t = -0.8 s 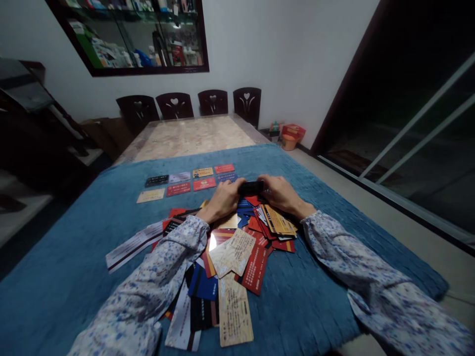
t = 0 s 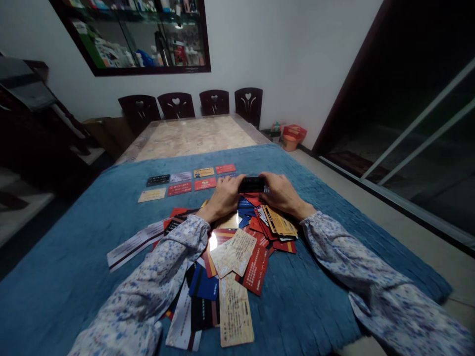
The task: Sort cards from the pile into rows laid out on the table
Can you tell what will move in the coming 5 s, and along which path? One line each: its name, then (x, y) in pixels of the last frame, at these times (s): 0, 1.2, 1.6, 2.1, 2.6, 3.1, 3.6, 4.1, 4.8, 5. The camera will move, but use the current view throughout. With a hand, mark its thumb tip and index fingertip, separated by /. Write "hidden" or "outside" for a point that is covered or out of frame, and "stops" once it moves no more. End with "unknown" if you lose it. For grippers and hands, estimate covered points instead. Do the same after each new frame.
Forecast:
black card with white text: (252, 185) (224, 182) (205, 184) (187, 187) (173, 184) (163, 182) stops
left hand: (235, 194)/(245, 178) (210, 192)/(218, 175) (192, 194)/(199, 178) (176, 197)/(181, 185) (163, 194)/(168, 181) (153, 190)/(158, 178) (150, 189)/(156, 180) (150, 190)/(157, 182) stops
right hand: (262, 192)/(256, 178) (235, 189)/(228, 176) (216, 190)/(210, 178) (197, 192)/(193, 182) (183, 189)/(182, 179) (173, 186)/(172, 177) (168, 186)/(169, 180) stops

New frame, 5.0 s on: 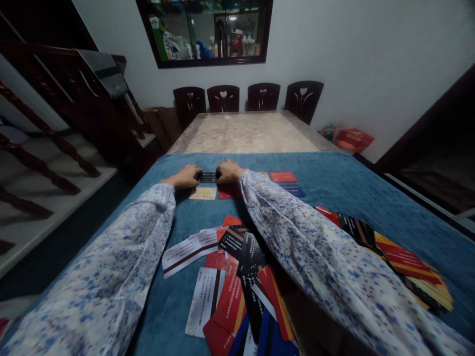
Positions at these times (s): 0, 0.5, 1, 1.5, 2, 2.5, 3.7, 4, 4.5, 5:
pale lavender card: (182, 255) (182, 255) (182, 255) (182, 255) (182, 255) (177, 269) (170, 276) (169, 277) (169, 269) (175, 260)
left hand: (197, 183)/(204, 176) (191, 182)/(196, 175) (184, 196)/(190, 190) (172, 223)/(179, 214) (165, 247)/(174, 235) (171, 272)/(176, 253) (163, 274)/(175, 267) (161, 270)/(171, 265) (162, 264)/(168, 249) (167, 261)/(169, 240)
right hand: (217, 182)/(217, 177) (217, 182)/(217, 173) (222, 190)/(219, 188) (212, 208)/(210, 210) (199, 234)/(198, 233) (198, 256)/(191, 241) (193, 252)/(197, 255) (190, 246)/(190, 247) (195, 241)/(186, 238) (199, 251)/(188, 231)

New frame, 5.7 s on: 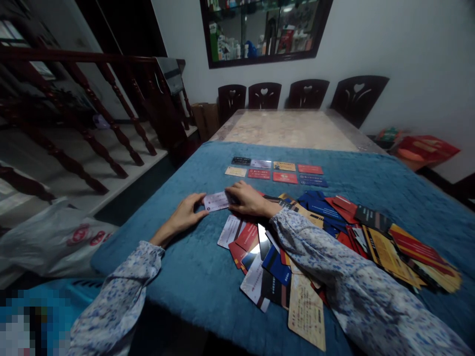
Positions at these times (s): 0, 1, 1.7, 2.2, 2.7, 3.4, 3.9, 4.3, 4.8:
pale lavender card: (217, 202) (217, 202) (220, 198) (236, 186) (251, 173) (259, 163) stops
left hand: (209, 211)/(209, 196) (208, 212)/(210, 199) (210, 206)/(214, 194) (226, 193)/(229, 182) (240, 180)/(244, 171) (250, 168)/(252, 163) stops
right hand: (229, 207)/(224, 194) (229, 208)/(226, 195) (231, 205)/(232, 193) (247, 193)/(245, 181) (262, 181)/(261, 174) (267, 171)/(268, 163) stops

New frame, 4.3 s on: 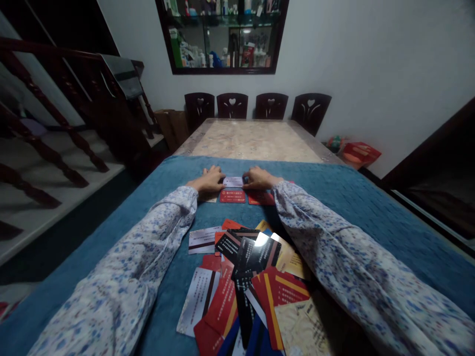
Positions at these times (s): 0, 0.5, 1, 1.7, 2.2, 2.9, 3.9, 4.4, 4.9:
black card with white text: (229, 245) (229, 245) (229, 245) (229, 245) (229, 245) (229, 245) (229, 245) (228, 239) (220, 235)
left hand: (224, 186)/(224, 184) (223, 186)/(224, 184) (223, 186)/(223, 185) (221, 183)/(224, 185) (225, 192)/(227, 193) (219, 210)/(222, 210) (225, 244)/(234, 233) (218, 243)/(224, 231) (212, 245)/(217, 235)
right hand: (242, 188)/(242, 180) (242, 189)/(244, 182) (243, 187)/(245, 184) (243, 184)/(245, 179) (247, 185)/(248, 184) (244, 200)/(246, 200) (244, 223)/(246, 222) (237, 233)/(237, 226) (229, 247)/(228, 229)

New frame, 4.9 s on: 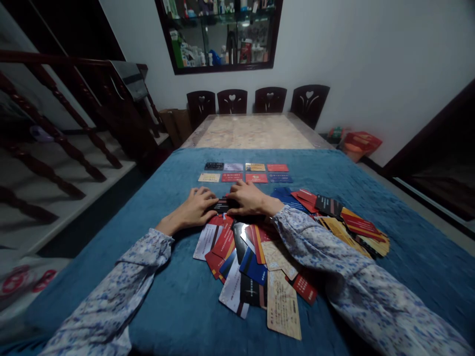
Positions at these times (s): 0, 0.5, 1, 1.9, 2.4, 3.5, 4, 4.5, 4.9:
black card with white text: (222, 205) (220, 201) (219, 198) (219, 190) (222, 193) (216, 194) (217, 194) stops
left hand: (216, 212)/(220, 206) (216, 205)/(216, 209) (208, 199)/(215, 199) (208, 196)/(213, 197) (214, 195)/(217, 191) (206, 197)/(211, 192) (207, 203)/(212, 190) (209, 202)/(214, 186) (208, 201)/(212, 184)
right hand: (229, 213)/(229, 202) (227, 204)/(231, 204) (228, 197)/(232, 200) (227, 188)/(224, 187) (223, 190)/(219, 189) (230, 193)/(222, 190) (230, 198)/(222, 187) (230, 199)/(223, 184) (232, 197)/(223, 182)

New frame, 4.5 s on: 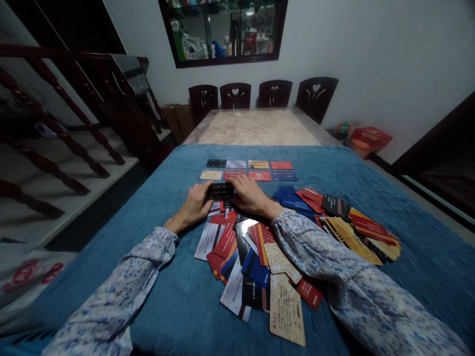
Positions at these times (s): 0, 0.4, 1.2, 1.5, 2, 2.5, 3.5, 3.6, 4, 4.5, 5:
black card with white text: (220, 191) (220, 189) (221, 190) (220, 187) (215, 177) (215, 171) (216, 164) stops
left hand: (210, 200)/(216, 184) (209, 199)/(214, 182) (210, 198)/(213, 183) (208, 194)/(212, 179) (203, 184)/(210, 172) (205, 177)/(211, 167) (207, 168)/(212, 162) stops
right hand: (232, 197)/(225, 182) (234, 195)/(226, 180) (234, 196)/(229, 182) (231, 194)/(229, 182) (225, 184)/(226, 174) (224, 178)/(225, 169) (223, 169)/(225, 164) stops

